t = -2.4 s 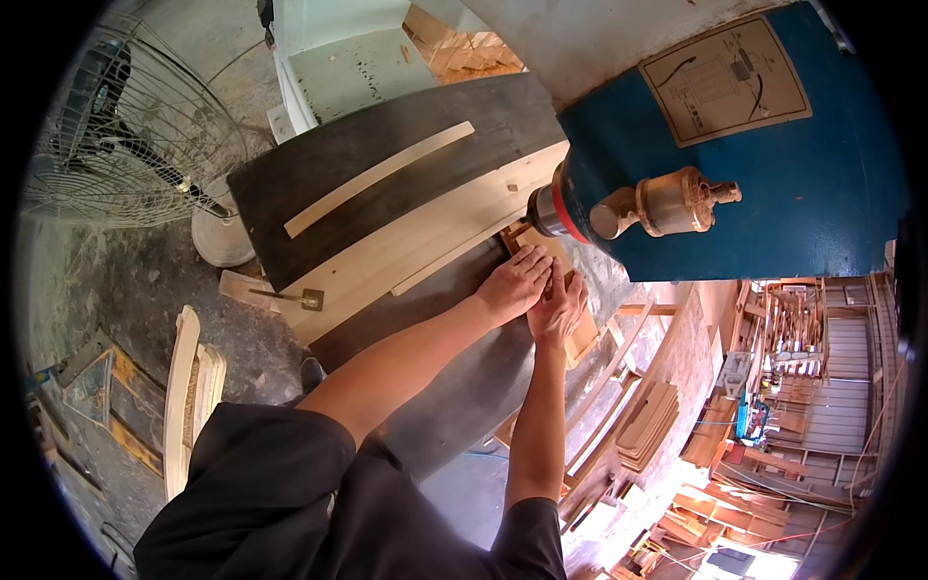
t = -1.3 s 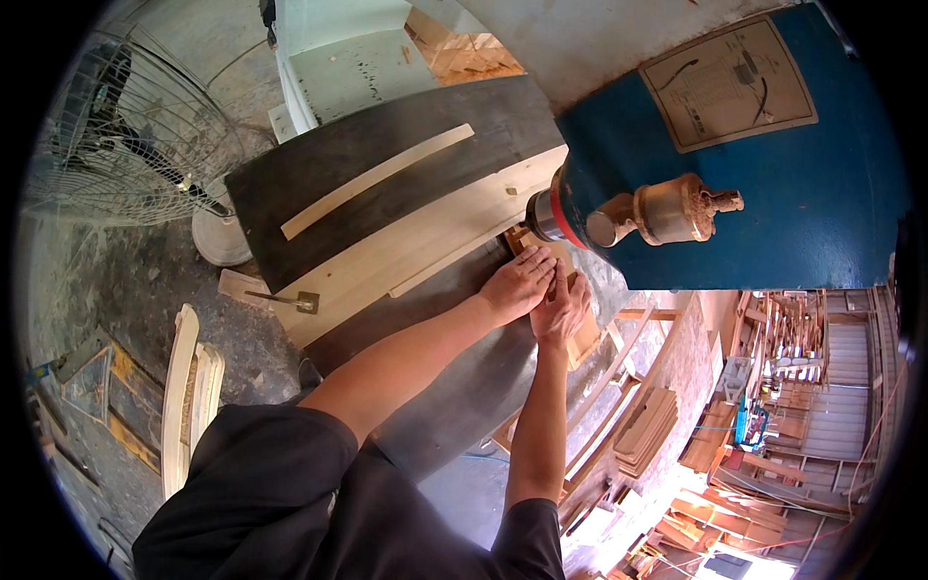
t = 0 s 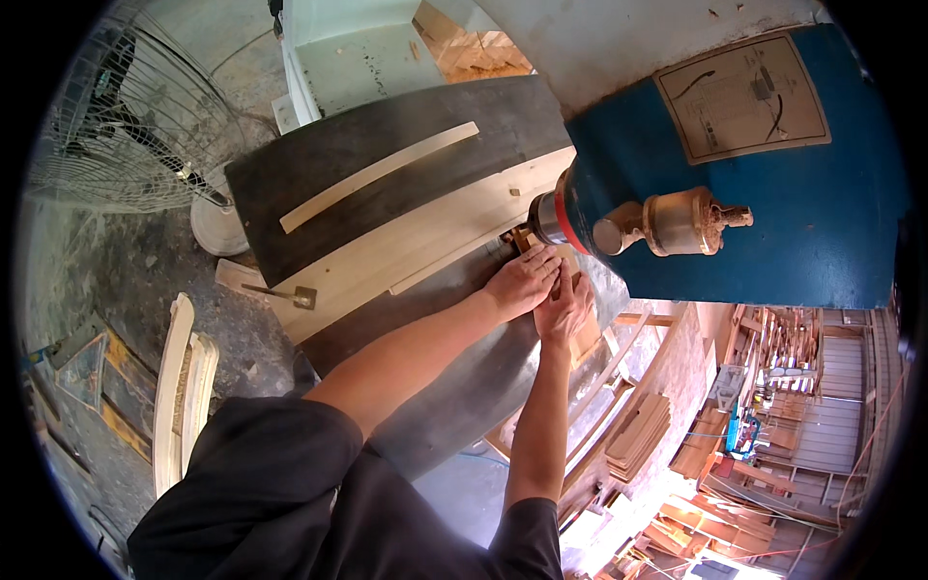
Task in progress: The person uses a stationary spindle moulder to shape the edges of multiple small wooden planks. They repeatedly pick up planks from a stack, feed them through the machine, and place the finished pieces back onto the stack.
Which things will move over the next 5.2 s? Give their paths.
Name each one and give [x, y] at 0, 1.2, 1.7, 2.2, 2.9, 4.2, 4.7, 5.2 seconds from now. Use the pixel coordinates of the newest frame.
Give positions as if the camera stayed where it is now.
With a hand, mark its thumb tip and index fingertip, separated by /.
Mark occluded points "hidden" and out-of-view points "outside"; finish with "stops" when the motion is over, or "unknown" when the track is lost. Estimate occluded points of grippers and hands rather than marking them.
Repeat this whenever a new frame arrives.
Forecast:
small wooden plank with stepped end: [560, 290] [471, 384] [456, 384] [469, 443] [523, 487] [647, 468] [607, 506] [609, 508]
left hand: [547, 285]/[560, 263] [369, 292]/[373, 276] [306, 267]/[307, 262] [403, 417]/[397, 383] [508, 434]/[500, 430] [565, 390]/[564, 386] [581, 382]/[578, 379] [606, 358]/[603, 357]
right hand: [551, 279]/[565, 261] [453, 396]/[483, 371] [428, 391]/[454, 366] [451, 460]/[477, 433] [510, 504]/[533, 493] [640, 471]/[650, 472] [615, 499]/[610, 508] [637, 494]/[635, 498]

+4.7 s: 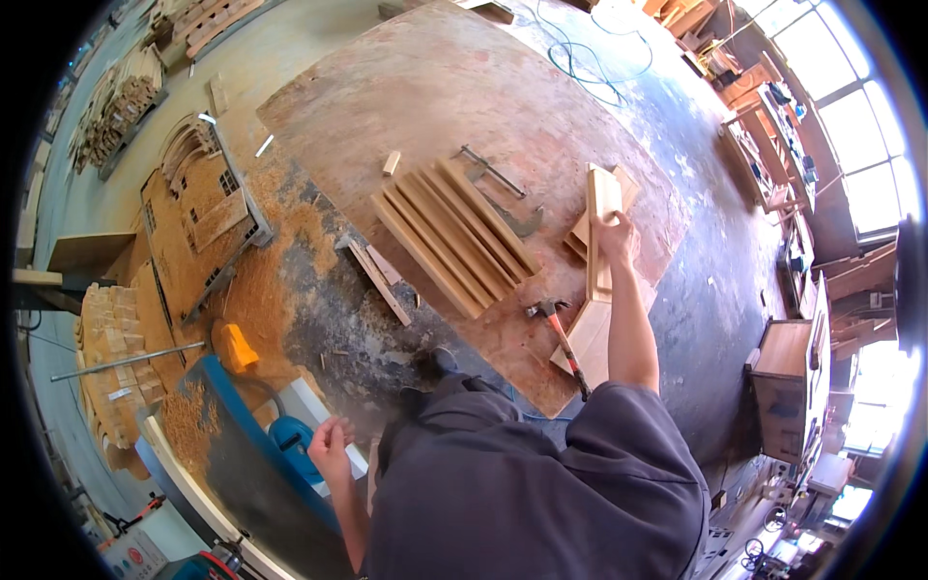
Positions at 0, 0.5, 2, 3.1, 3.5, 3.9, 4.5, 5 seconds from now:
small wooden plank with stepped end: [605, 232] [550, 225] hidden hidden hidden hidden hidden hidden
left hand: [337, 423]/[338, 415] [315, 355]/[318, 348] [195, 193]/[198, 195] [206, 90]/[206, 94] [206, 76]/[208, 77] [206, 43]/[210, 44] [249, 4]/[255, 1] [243, 9]/[245, 8]
right hand: [595, 220]/[614, 217] [598, 174]/[609, 168] [258, 68]/[260, 70] [282, 17]/[284, 17] [221, 21]/[223, 23] [208, 36]/[211, 38] [200, 75]/[201, 76] [202, 57]/[200, 58]

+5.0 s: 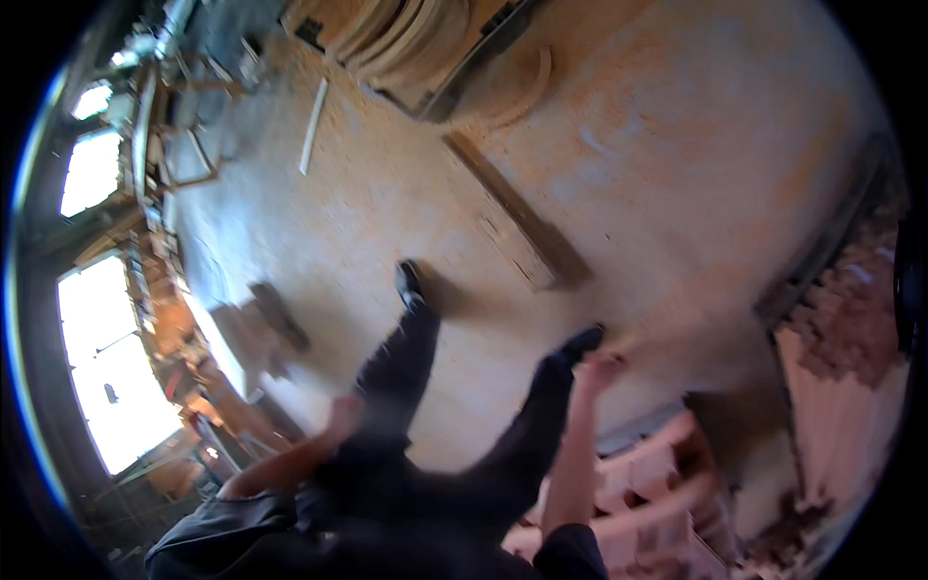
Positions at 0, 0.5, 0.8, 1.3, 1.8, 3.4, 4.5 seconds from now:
long pale wooden strip with rough marks: [564, 353] [238, 253] [182, 234] [209, 224] [257, 303] [116, 130] [119, 48]
long pale wooden strip: [313, 126] [313, 126] [313, 126] [313, 126] [318, 126] [154, 57] [119, 82]
left hand: [367, 402]/[369, 404] [230, 246]/[243, 226] [192, 217]/[200, 219] [228, 235]/[233, 231] [240, 290]/[246, 287] [130, 129]/[130, 130] [119, 61]/[119, 62]
right hand: [598, 351]/[614, 352] [338, 379]/[301, 335] [230, 277]/[208, 252] [195, 222]/[201, 212] [327, 111]/[328, 108] [159, 60]/[163, 58] [143, 30]/[145, 29]

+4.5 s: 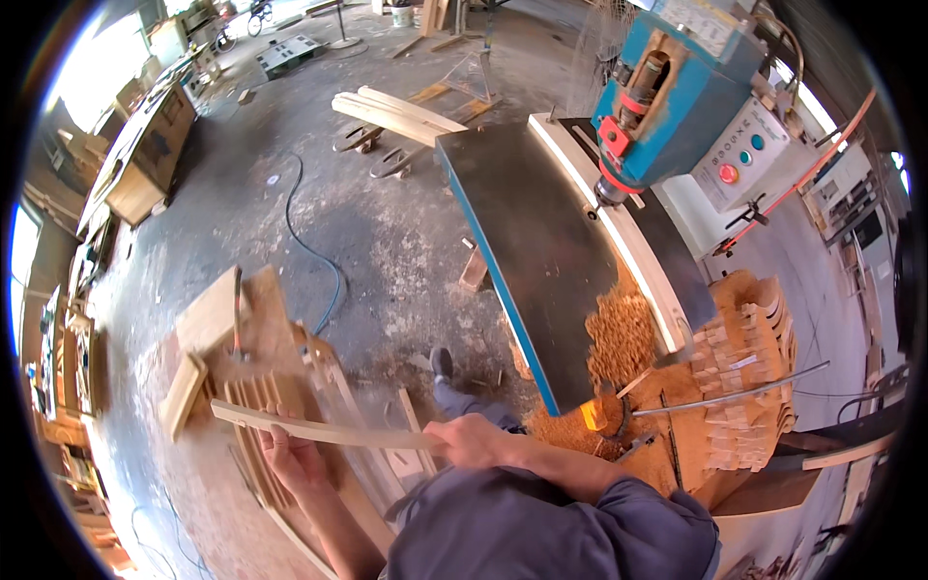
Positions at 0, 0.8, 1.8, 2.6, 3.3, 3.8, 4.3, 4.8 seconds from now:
small wooden plank: hidden hidden [291, 425] [317, 429] [371, 299] [493, 139] [524, 160] [535, 172]
long pale wooden strip with rough marks: [331, 432] [503, 101] [595, 164] hidden hidden [595, 167] stops
left hand: [278, 422]/[269, 415] [471, 125]/[483, 111] [573, 142]/[584, 143] [439, 144]/[440, 146] [437, 151]/[438, 155] [469, 163]/[484, 164] [507, 191]/[529, 192] [513, 205]/[534, 209]
right hand: [434, 450]/[428, 436] [443, 202]/[450, 193] [314, 324]/[315, 328] [336, 392]/[316, 416] [356, 286]/[359, 317] [434, 191]/[463, 189] [486, 199]/[508, 202] unknown

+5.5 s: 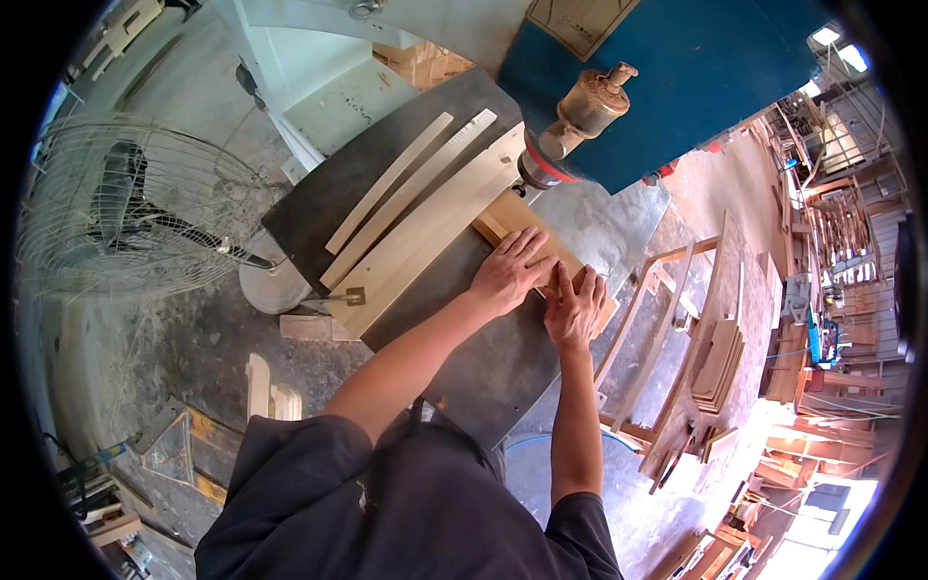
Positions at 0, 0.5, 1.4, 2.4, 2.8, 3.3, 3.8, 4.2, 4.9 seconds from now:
small wooden plank: [542, 258] [543, 253] [535, 257] [563, 271] [549, 278] [545, 257] [548, 255] [551, 249] [555, 246]
left hand: [539, 277]/[554, 256] [544, 274]/[559, 251] [535, 285]/[549, 262] [546, 291]/[567, 274] [542, 303]/[554, 277] [544, 275]/[554, 253] [547, 268]/[559, 249] [549, 264]/[560, 244] [556, 261]/[568, 243]
right hand: [549, 291]/[562, 262] [554, 286]/[566, 259] [549, 300]/[557, 269] [551, 304]/[570, 284] [558, 314]/[563, 286] [552, 286]/[563, 259] [561, 283]/[567, 256] [562, 280]/[569, 252] [571, 275]/[574, 247]

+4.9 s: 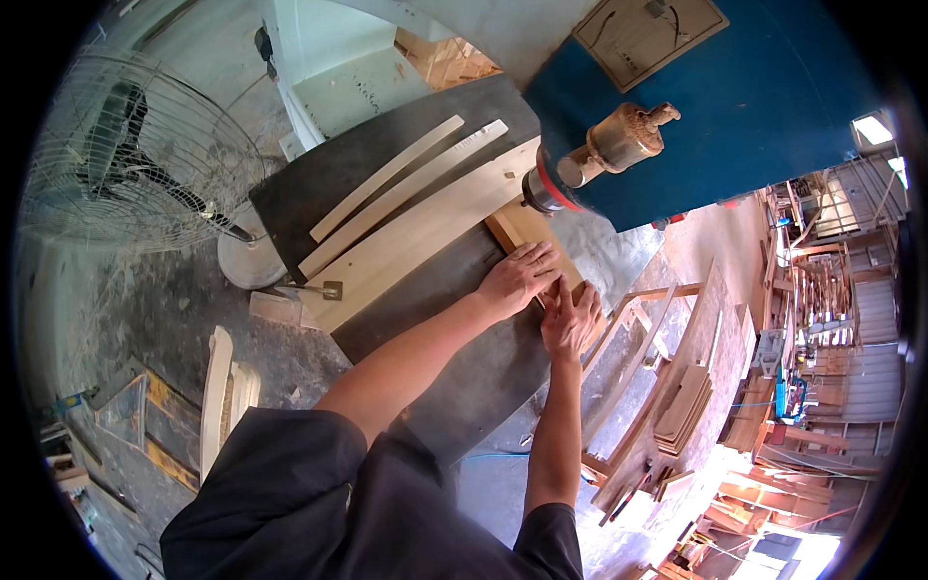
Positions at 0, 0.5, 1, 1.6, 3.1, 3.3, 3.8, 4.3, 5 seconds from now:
small wooden plank: [545, 271] [549, 269] [552, 266] [557, 262] [563, 258] stops
left hand: [542, 285]/[557, 270] [546, 283]/[561, 267] [551, 279]/[566, 263] [553, 276]/[568, 261] [561, 271]/[573, 256] stops
right hand: [554, 302]/[563, 274] [557, 298]/[566, 272] [559, 294]/[570, 269] [563, 289]/[574, 266] [570, 284]/[580, 261] stops

